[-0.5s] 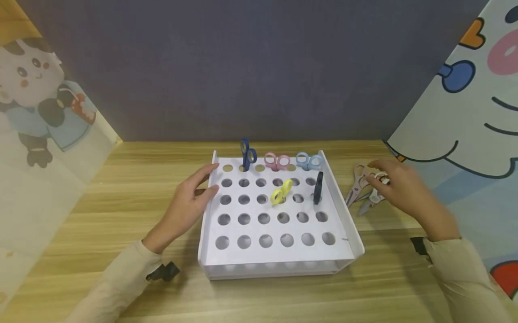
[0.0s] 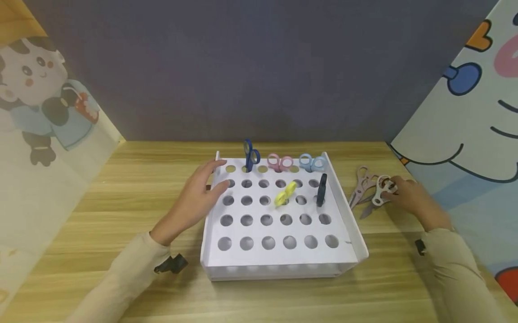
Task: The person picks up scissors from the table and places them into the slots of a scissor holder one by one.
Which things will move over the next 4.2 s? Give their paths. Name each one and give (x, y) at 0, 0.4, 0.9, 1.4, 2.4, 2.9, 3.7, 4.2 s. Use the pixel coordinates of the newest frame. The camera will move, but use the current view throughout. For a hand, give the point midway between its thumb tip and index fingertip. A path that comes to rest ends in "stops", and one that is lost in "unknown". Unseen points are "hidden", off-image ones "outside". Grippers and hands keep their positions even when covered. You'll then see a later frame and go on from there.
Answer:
large white scissors: (379, 196) (379, 197) (383, 203) (387, 205) (394, 198) (390, 189) (373, 170) (373, 162)
right hand: (393, 187) (392, 183) (393, 191) (389, 184) (391, 172) (391, 161) (379, 147) (386, 129)

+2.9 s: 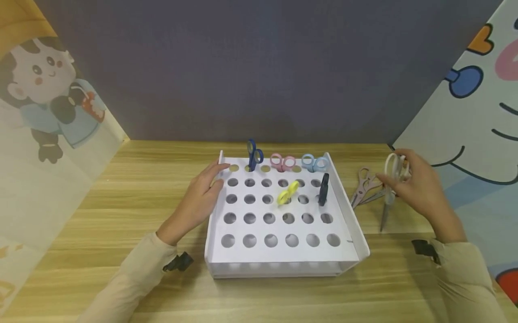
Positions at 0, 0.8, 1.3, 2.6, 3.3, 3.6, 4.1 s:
large white scissors: (390, 188) (375, 166) (376, 155) (295, 142) (252, 170) (249, 182) (251, 183)
right hand: (392, 162) (381, 147) (387, 131) (295, 135) (247, 173) (244, 184) (247, 187)

